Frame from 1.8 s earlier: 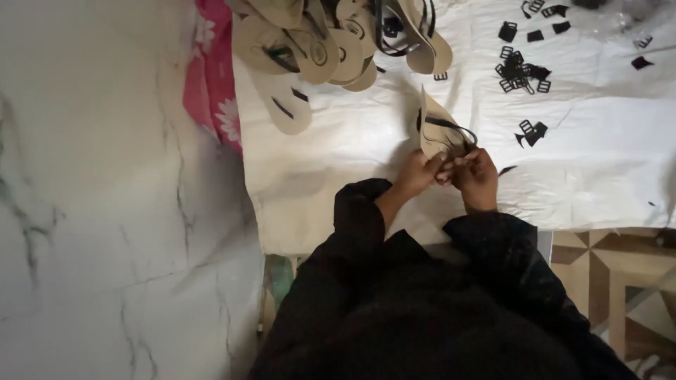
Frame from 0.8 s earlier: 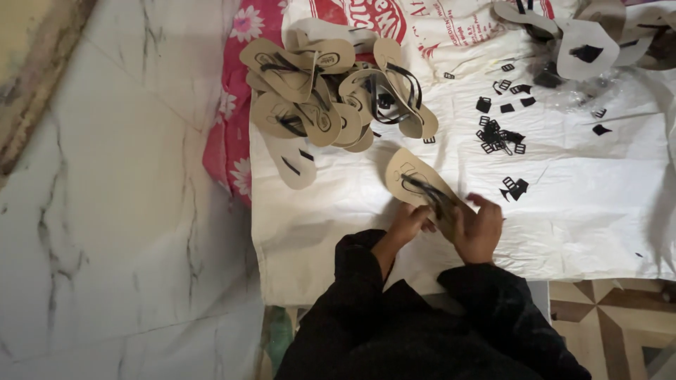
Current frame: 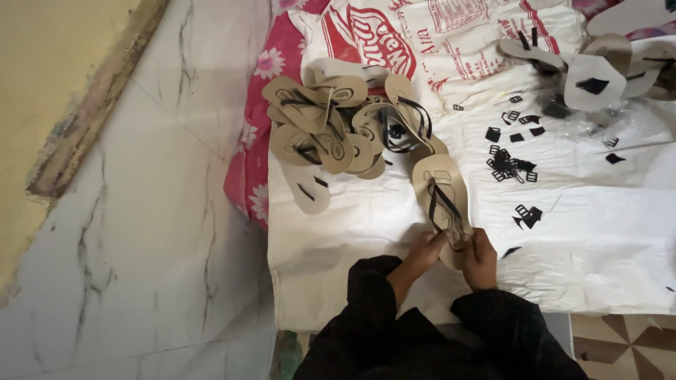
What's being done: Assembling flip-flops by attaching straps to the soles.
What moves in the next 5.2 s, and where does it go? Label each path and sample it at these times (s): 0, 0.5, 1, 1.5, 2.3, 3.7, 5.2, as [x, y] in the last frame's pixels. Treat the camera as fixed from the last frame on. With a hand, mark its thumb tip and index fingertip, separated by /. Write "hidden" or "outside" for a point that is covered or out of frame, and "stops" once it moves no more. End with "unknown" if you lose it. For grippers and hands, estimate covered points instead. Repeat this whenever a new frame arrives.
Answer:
tan flip-flop with black strap: [443, 208] [436, 213] [436, 210] [435, 190] [346, 102] stops
tan flip-flop with black strap: [593, 82] [593, 82] [593, 82] [593, 82] [593, 82] hidden [463, 202]
left hand: [448, 233]/[449, 248] [451, 240]/[452, 247] [454, 249]/[455, 246] [446, 222]/[436, 223] [398, 168]/[403, 166] [421, 206]/[420, 202] [453, 226]/[445, 218]

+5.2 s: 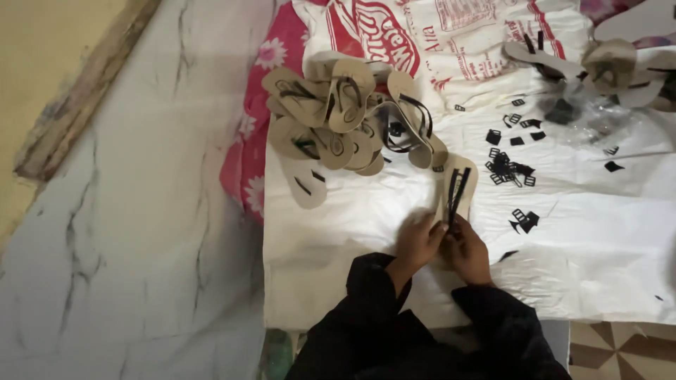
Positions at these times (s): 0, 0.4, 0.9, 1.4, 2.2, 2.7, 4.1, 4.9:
tan flip-flop with black strap: [455, 201] [447, 211] [439, 209] [441, 215] [428, 208] [446, 210] [445, 227] [440, 243]
left hand: [445, 225]/[437, 216] [441, 224]/[433, 224] [432, 228]/[429, 217] [436, 235]/[437, 217] [428, 227]/[431, 218] [434, 225]/[438, 221] stops
right hand: [448, 237]/[453, 215] [445, 239]/[444, 228] [455, 240]/[450, 230] [469, 242]/[465, 239] [452, 248]/[460, 228] [479, 225]/[478, 217] [454, 228]/[452, 227] [450, 233]/[447, 234]

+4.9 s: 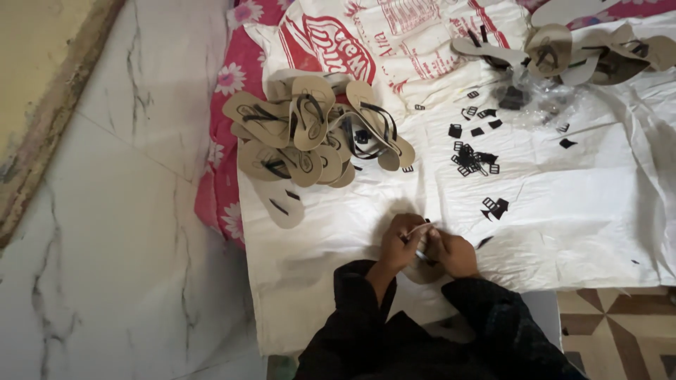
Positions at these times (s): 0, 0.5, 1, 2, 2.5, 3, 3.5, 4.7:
tan flip-flop with black strap: [423, 245] [427, 242] [421, 235] [429, 239] [428, 239] [427, 239] [429, 237] [439, 244]
left hand: [419, 228]/[421, 220] [422, 227]/[420, 223] [418, 229]/[420, 225] [403, 218]/[406, 225] [405, 218]/[406, 224] [405, 226]/[407, 230] [402, 224]/[401, 234] [408, 228]/[412, 238]
right hand: [434, 232]/[431, 233] [435, 234]/[445, 217] [432, 231]/[429, 222] [418, 242]/[427, 242] [422, 242]/[427, 244] [427, 237]/[434, 241] [413, 252]/[411, 238] [414, 253]/[413, 236]

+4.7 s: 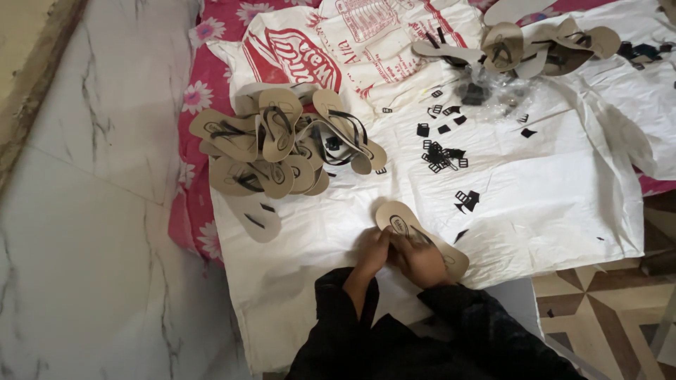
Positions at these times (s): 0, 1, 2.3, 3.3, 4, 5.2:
tan flip-flop with black strap: [420, 240] [427, 240] [403, 241] [408, 249] [401, 248] [397, 236]
left hand: [390, 226]/[395, 236] [400, 239]/[398, 241] [388, 226]/[391, 224] [397, 235]/[399, 232] [391, 224]/[387, 212] [379, 220]/[382, 212]
right hand: [397, 250]/[394, 234] [401, 243]/[402, 235] [409, 234]/[411, 215] [409, 231]/[405, 226] [404, 236]/[401, 233] [407, 233]/[409, 228]

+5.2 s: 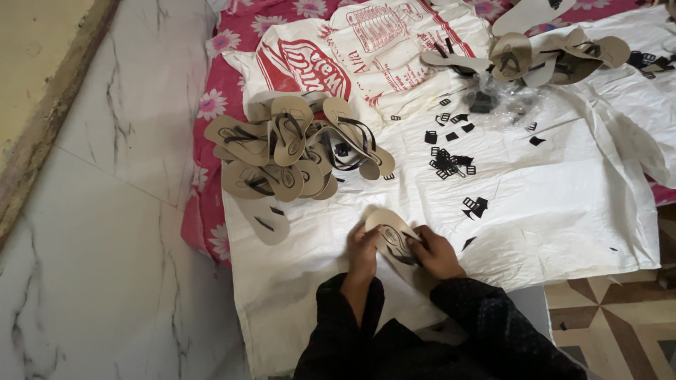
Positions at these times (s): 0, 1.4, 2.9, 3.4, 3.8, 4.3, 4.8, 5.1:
tan flip-flop with black strap: [399, 245] [421, 227] [399, 182] [276, 124] [285, 104] stops
left hand: [381, 228]/[385, 220] [386, 237]/[388, 229] [382, 223]/[380, 205] [330, 170]/[329, 158] [376, 212]/[377, 206] [374, 217]/[375, 209] stops
right hand: [410, 241]/[412, 237] [455, 215]/[446, 208] [434, 223]/[423, 220] [420, 236]/[411, 231] [423, 229]/[418, 229] [497, 112]/[495, 101] [516, 105]/[520, 90] [541, 91]/[539, 81]

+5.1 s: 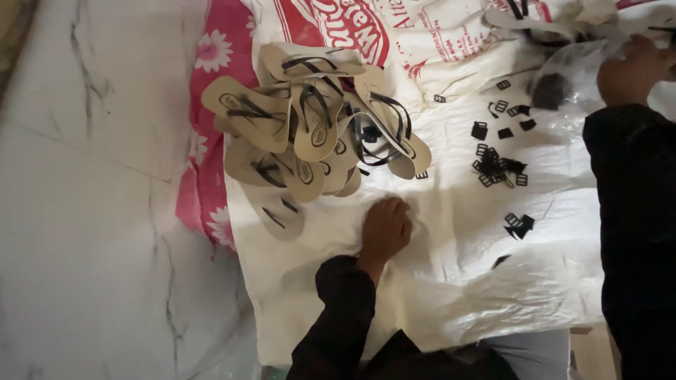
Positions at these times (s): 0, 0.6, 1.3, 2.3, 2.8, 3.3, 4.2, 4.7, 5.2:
tan flip-flop with black strap: [618, 30] [638, 26] [603, 32] [607, 43] [431, 189] [434, 191] [446, 206] [451, 202] [452, 202]
left hand: [406, 218]/[407, 208] [410, 216]/[411, 208] [411, 216]/[412, 205] [415, 214]/[415, 204] [423, 214]/[420, 201] [417, 215]/[422, 199] [433, 232]/[434, 201] [444, 232]/[445, 221] [452, 244]/[449, 221]
right hand: [628, 69]/[630, 56] [653, 47]/[661, 35] [596, 80]/[609, 89] [627, 79]/[607, 93] [449, 235]/[451, 245] [449, 238]/[453, 251] [474, 237]/[451, 216] [448, 237]/[443, 234] [450, 230]/[447, 228]

